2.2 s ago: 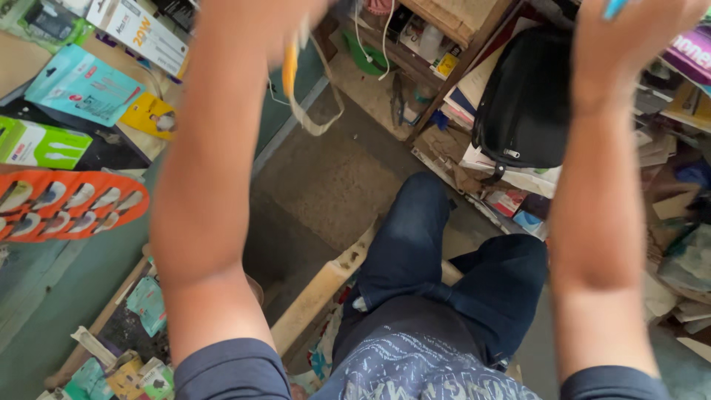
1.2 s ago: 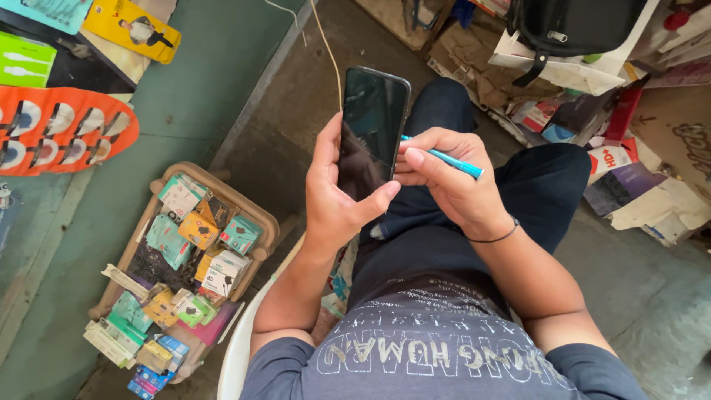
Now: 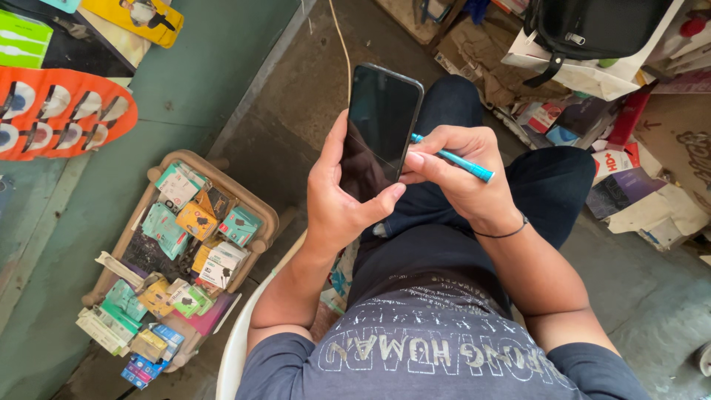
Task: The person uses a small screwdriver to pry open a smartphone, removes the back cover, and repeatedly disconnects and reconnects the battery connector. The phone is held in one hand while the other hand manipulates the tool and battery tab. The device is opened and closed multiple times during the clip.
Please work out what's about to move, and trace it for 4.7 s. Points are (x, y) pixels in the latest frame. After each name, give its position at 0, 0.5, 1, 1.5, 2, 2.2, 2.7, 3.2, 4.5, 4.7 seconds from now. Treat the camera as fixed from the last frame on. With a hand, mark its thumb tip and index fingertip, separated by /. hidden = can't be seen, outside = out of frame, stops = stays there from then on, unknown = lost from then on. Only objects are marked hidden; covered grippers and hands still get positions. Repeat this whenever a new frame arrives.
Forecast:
black smartphone: (380, 131) (382, 128) (386, 133) (377, 146) (370, 147) (370, 150) (369, 154) (367, 155) (370, 147) (370, 145)
small blue screwdriver: (449, 157) (449, 147) (453, 144) (445, 148) (439, 146) (442, 142) (440, 143) (438, 145) (440, 140) (440, 139)
white charging cable with yellow tape: (342, 44) (342, 48) (342, 53) (354, 53) (358, 53) (358, 54) (360, 57) (361, 60) (357, 58) (354, 58)
left hand: (398, 188)/(354, 107) (409, 174)/(351, 101) (330, 123)/(369, 98) (384, 133)/(377, 103) (395, 123)/(368, 110) (394, 126)/(367, 114) (390, 131)/(364, 117) (389, 132)/(363, 117) (395, 123)/(368, 111) (396, 119)/(368, 108)
right hand: (414, 155)/(412, 156) (416, 149)/(415, 140) (420, 142)/(419, 133) (409, 152)/(409, 142) (405, 151)/(401, 144) (410, 147)/(406, 147) (408, 156)/(406, 153) (406, 162)/(406, 159) (403, 157)/(403, 144) (402, 151)/(403, 139)

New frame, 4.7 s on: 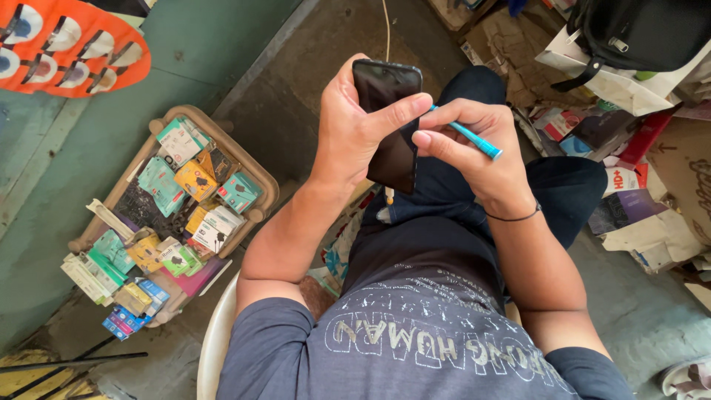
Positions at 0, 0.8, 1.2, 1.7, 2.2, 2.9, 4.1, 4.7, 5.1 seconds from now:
black smartphone: (390, 127) (363, 87) (354, 79) (355, 83) (353, 97) (374, 121) (376, 121) (368, 133) (358, 136)
small blue screwdriver: (463, 131) (433, 152) (429, 159) (427, 160) (450, 157) (461, 130) (461, 131) (465, 143) (430, 176)
white charging cable with yellow tape: (389, 31) (399, 64) (404, 65) (405, 65) (408, 67) (403, 60) (399, 51) (414, 76) (412, 67)
left hand: (423, 103)/(395, 87) (377, 48)/(347, 41) (360, 42)/(332, 34) (370, 51)/(337, 42) (362, 65)/(331, 50) (398, 105)/(361, 84) (401, 112)/(363, 88) (357, 120)/(354, 92) (349, 151)/(354, 105)
right hand: (422, 138)/(425, 126) (397, 168)/(406, 139) (396, 154)/(403, 151) (395, 153)/(403, 151) (415, 158)/(416, 146) (421, 143)/(416, 132) (416, 151)/(414, 140) (399, 155)/(418, 138) (368, 188)/(394, 174)

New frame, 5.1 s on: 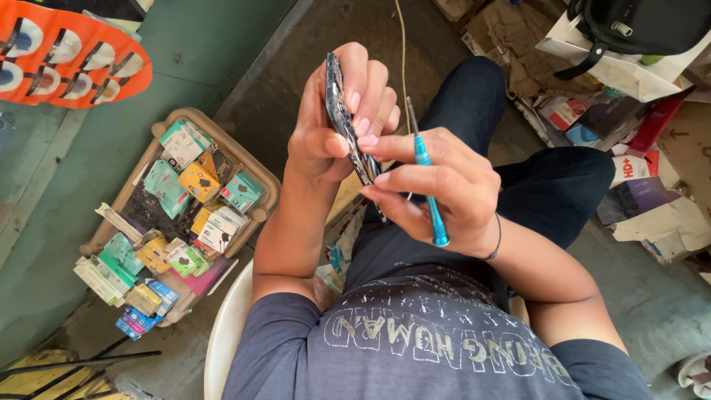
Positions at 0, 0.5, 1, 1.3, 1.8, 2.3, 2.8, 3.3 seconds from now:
black smartphone: (351, 133) (344, 133) (378, 118) stops
small blue screwdriver: (425, 172) (410, 181) (484, 129) (476, 109) (478, 98) (476, 101) stops
white charging cable with yellow tape: (403, 61) (400, 62) (398, 71) (386, 22) (377, 25) (376, 28) (383, 27) (376, 27)
left hand: (341, 150)/(346, 102) (333, 151)/(341, 104) (379, 92)/(365, 68) (406, 91)/(373, 72) (420, 103)/(381, 77) (421, 105)/(380, 80) (419, 105)/(378, 81) (418, 104)/(375, 85)
right hand: (364, 185)/(388, 171) (359, 183)/(373, 176) (413, 138)/(440, 124) (428, 131)/(451, 112) stops

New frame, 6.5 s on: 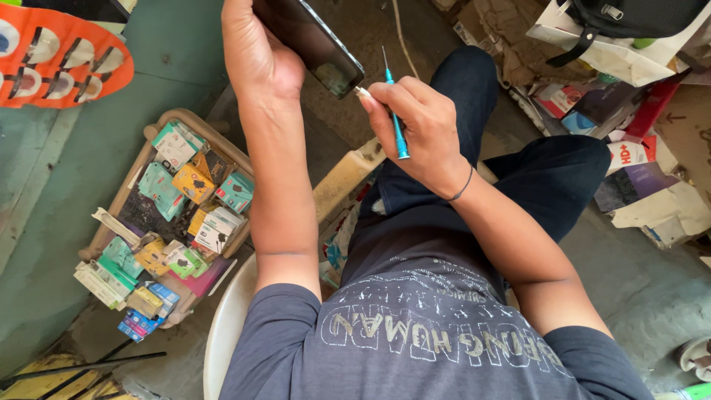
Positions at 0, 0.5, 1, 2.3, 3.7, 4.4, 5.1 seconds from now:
black smartphone: (306, 31) (313, 32) (323, 37) (389, 99) stops
small blue screwdriver: (394, 107) (395, 107) (396, 110) (460, 108) (459, 110) (460, 105) (461, 104)
white charging cable with yellow tape: (401, 40) (403, 42) (383, 36) (359, 7) stops
left hand: outside outside outside (415, 71)/(387, 52) (417, 76)/(391, 53) stops
right hand: (366, 97)/(370, 93) (370, 96)/(371, 94) (373, 98)/(374, 96) (430, 108)/(426, 101) (425, 108)/(423, 105) (425, 116)/(425, 113) (426, 112)/(425, 111)

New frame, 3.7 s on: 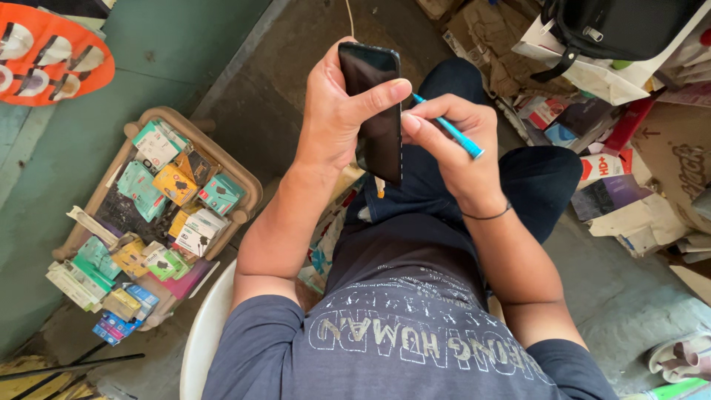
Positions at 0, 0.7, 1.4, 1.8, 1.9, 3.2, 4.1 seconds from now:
black smartphone: (375, 112) (374, 114) (376, 113) (382, 110) (383, 109) (392, 97) (406, 97)
small blue screwdriver: (444, 123) (445, 119) (446, 118) (444, 122) (445, 121) (456, 105) (458, 102)
white charging cable with yellow tape: (350, 20) (348, 20) (346, 20) (343, 25) (343, 25) (342, 28) (351, 37)
left hand: (403, 89)/(378, 65) (405, 95)/(376, 74) (406, 93)/(378, 71) (415, 90)/(388, 71) (417, 87)/(389, 67) (395, 73)/(385, 66) (401, 96)/(401, 70)
right hand: (412, 120)/(409, 117) (411, 129)/(411, 126) (412, 125)/(411, 123) (405, 125)/(411, 115) (406, 123)/(413, 113) (418, 96)/(424, 93) (414, 103)/(430, 96)

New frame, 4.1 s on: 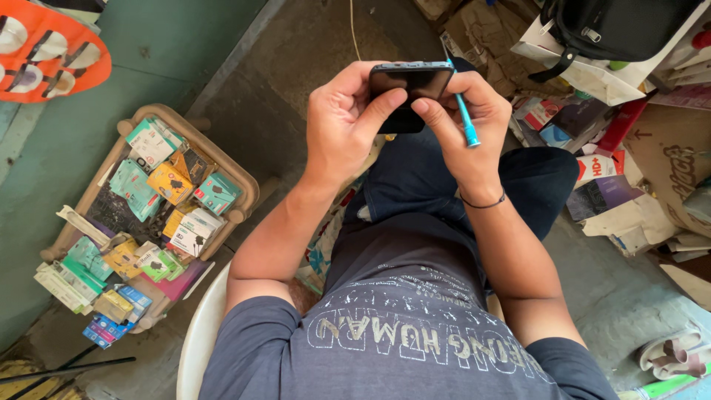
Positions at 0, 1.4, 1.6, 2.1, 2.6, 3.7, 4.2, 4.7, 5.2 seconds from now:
black smartphone: (408, 94) (420, 150) (420, 151) (422, 152) (421, 151) (426, 118) (419, 105) (414, 102) (409, 96)
small blue screwdriver: (460, 100) (492, 161) (492, 161) (490, 160) (490, 162) (466, 109) (465, 98) stops
white charging cable with yellow tape: (353, 33) (428, 20) (425, 23) (421, 26) (421, 26) (360, 40) (357, 35) (347, 34) (357, 36)
left hand: (404, 93)/(404, 68) (404, 153)/(403, 146) (406, 161)/(406, 160) (400, 148)/(402, 145) (391, 151)/(391, 161) (410, 134)/(393, 113) (413, 111)/(409, 99) (412, 99)/(405, 90) (415, 93)/(409, 82)
right hand: (416, 101)/(432, 95) (441, 157)/(450, 152) (442, 160)/(449, 153) (440, 158)/(449, 150) (440, 160)/(448, 153) (415, 130)/(433, 111) (420, 113)/(430, 90) (424, 102)/(433, 85) (420, 91)/(428, 78)

